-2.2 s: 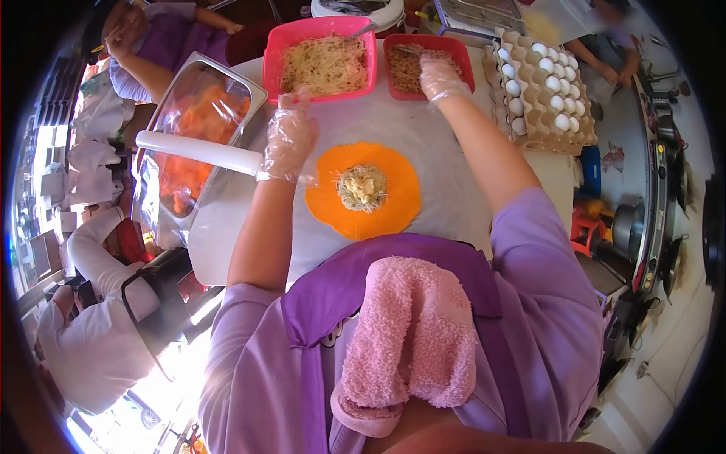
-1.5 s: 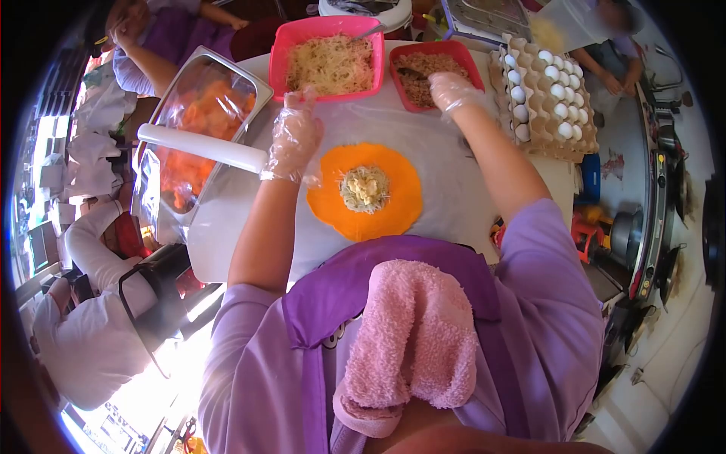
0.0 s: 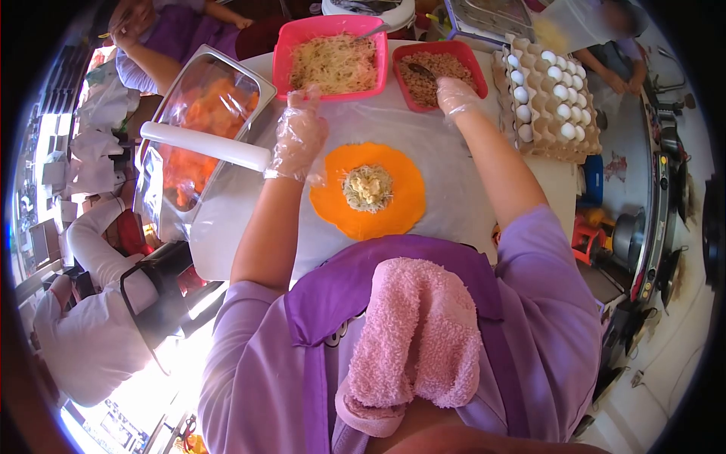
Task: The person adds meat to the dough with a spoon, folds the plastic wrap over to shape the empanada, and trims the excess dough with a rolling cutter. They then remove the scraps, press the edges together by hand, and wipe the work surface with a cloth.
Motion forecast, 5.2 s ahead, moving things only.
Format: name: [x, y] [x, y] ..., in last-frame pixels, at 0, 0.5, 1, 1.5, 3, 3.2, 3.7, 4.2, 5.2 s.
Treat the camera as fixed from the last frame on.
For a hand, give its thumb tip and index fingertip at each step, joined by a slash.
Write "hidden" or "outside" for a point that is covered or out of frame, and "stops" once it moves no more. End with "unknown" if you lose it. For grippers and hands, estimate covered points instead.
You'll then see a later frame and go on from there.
metal spoon: [428, 74] [447, 83] [431, 85] [434, 90] [397, 188] [395, 173] [407, 165] [455, 91] [458, 95]
left hand: [314, 119]/[314, 90] [314, 119]/[312, 89] [316, 118]/[314, 89] [315, 119]/[313, 89] [380, 202]/[385, 190] [373, 200]/[378, 191] [368, 202]/[368, 172] [358, 196]/[353, 168] [369, 221]/[364, 167]
right hand: [440, 79]/[442, 79] [462, 97]/[461, 96] [443, 101]/[440, 98] [444, 100]/[436, 96] [408, 189]/[399, 186] [421, 181]/[410, 175] [426, 174]/[419, 169] [469, 99]/[466, 92] [366, 198]/[368, 165]

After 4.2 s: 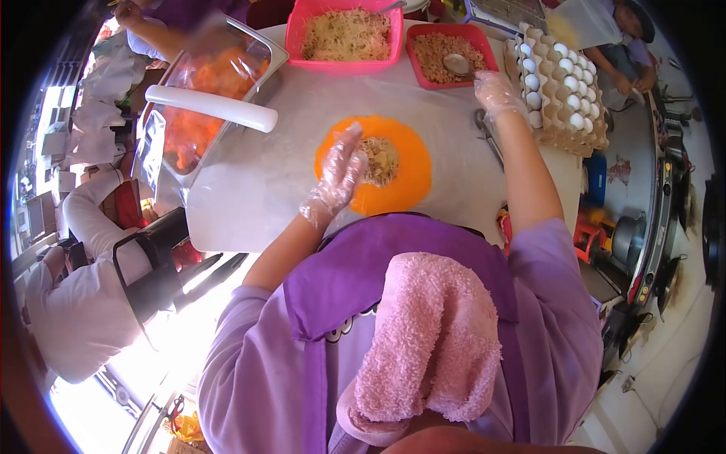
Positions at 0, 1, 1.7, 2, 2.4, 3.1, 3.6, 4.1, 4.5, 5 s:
left hand: [365, 163]/[362, 135] [374, 193]/[372, 138] [379, 193]/[375, 154] [380, 193]/[375, 165] [376, 204]/[373, 162] [376, 215]/[357, 164] [361, 204]/[333, 159] [361, 212]/[347, 152] [366, 201]/[371, 146] [370, 185]/[375, 134]
right hand: [481, 80]/[478, 74] [372, 169]/[376, 137] [371, 182]/[373, 155] [371, 187]/[370, 165] [379, 183]/[376, 163] [399, 160]/[398, 153] [408, 161]/[402, 146] [397, 203]/[383, 153] [382, 204]/[369, 158] [380, 184]/[368, 147]

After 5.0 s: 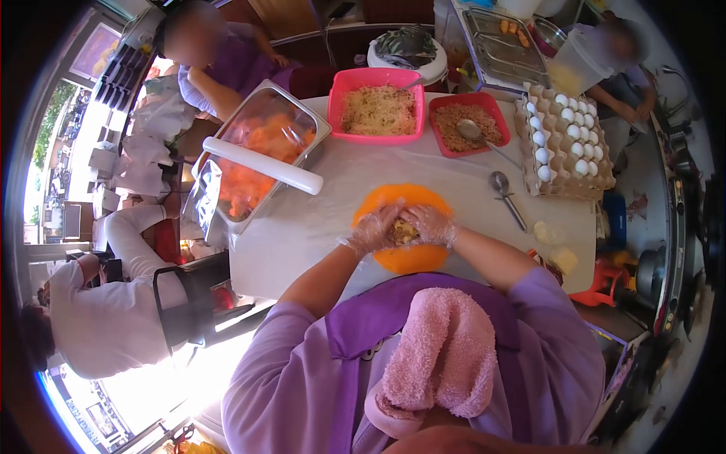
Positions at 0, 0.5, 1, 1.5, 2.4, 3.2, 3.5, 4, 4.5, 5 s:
left hand: [400, 246]/[404, 200] [391, 258]/[387, 203] [395, 251]/[377, 194] [379, 240]/[378, 208] [376, 226]/[381, 215] [411, 234]/[406, 228] [415, 233]/[408, 228] [410, 228]/[410, 225] [404, 227]/[405, 223] [403, 227]/[403, 221]
right hand: [409, 245]/[399, 212] [424, 247]/[407, 198] [425, 246]/[419, 192] [420, 246]/[414, 194] [431, 224]/[430, 194] [433, 218]/[431, 197] [458, 191]/[457, 174] [492, 154]/[496, 144] [514, 136]/[519, 138] [495, 146]/[498, 147]

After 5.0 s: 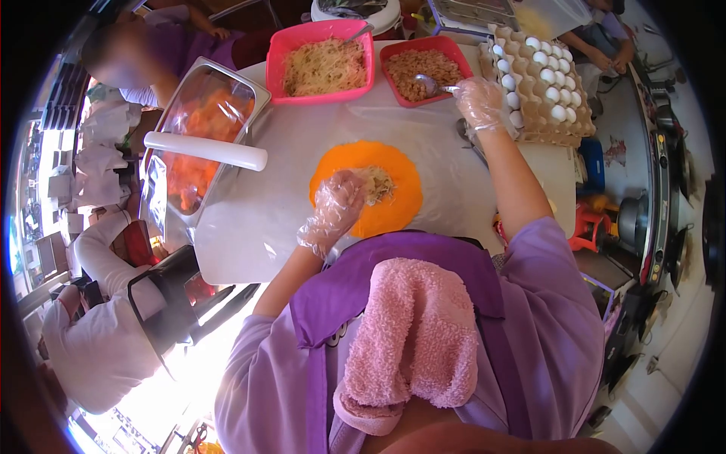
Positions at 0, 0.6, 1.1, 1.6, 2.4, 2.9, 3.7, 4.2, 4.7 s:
metal spoon: [444, 87] [438, 90] [432, 103] [399, 176] [410, 156] [447, 80] [434, 88] stops
left hand: [361, 190]/[361, 184] [342, 188]/[343, 180] [313, 193]/[311, 181] [379, 194]/[381, 173] [374, 194]/[378, 184] [314, 191]/[319, 177] [352, 211]/[327, 168] [347, 211]/[324, 161] [361, 216]/[335, 167]
right hand: [459, 92]/[462, 93] [454, 96]/[457, 93] [456, 113]/[458, 107] [407, 179]/[408, 172] [436, 159]/[435, 150] [467, 94]/[469, 86] [360, 211]/[340, 183] [366, 205]/[350, 175] [419, 168]/[408, 149]

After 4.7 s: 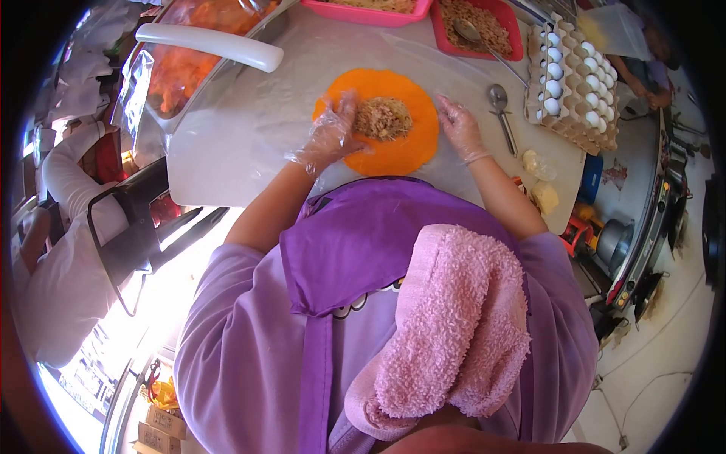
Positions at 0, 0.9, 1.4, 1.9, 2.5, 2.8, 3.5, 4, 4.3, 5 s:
metal spoon: [485, 44] [485, 44] [485, 44] [485, 44] [485, 44] [485, 44] [485, 44] [488, 41] [504, 35] [478, 37]
left hand: [367, 150]/[352, 91] [357, 130]/[353, 120] [348, 131]/[346, 91] [339, 119]/[330, 77] [361, 136]/[347, 86] [376, 137]/[362, 81] [345, 105]/[343, 91] [343, 137]/[338, 123] [332, 139]/[328, 124] [350, 138]/[344, 123]
right hand: [442, 118]/[437, 95] [389, 124]/[379, 115] [391, 103]/[388, 86] [402, 107]/[401, 86] [411, 140]/[410, 90] [405, 134]/[406, 81] [404, 122]/[401, 113] [499, 56]/[502, 53] [517, 53]/[514, 47] [485, 53]/[483, 45]

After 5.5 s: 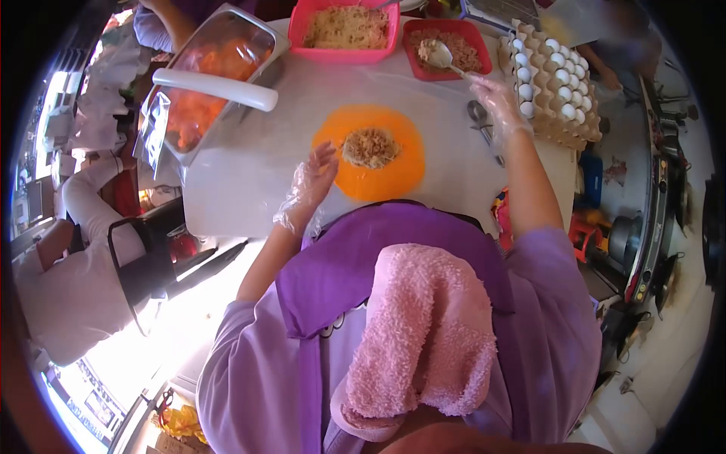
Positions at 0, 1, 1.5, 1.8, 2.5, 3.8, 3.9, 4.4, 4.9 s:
metal spoon: [455, 68] [415, 126] [464, 59] [460, 63] stops
left hand: [338, 161]/[330, 145] [375, 155]/[381, 147] [347, 130]/[342, 115] [309, 120]/[346, 114] [332, 145]/[357, 147] [313, 234]/[319, 215] [315, 232]/[322, 218] [300, 184]/[303, 181] [311, 164]/[312, 162]
right hand: [472, 87]/[470, 80] [440, 137]/[432, 126] [477, 71]/[478, 65] [458, 81]/[458, 58] [387, 144]/[387, 133] [402, 151]/[398, 138] [403, 149]/[395, 132] [361, 192]/[356, 165] [381, 187]/[381, 183]

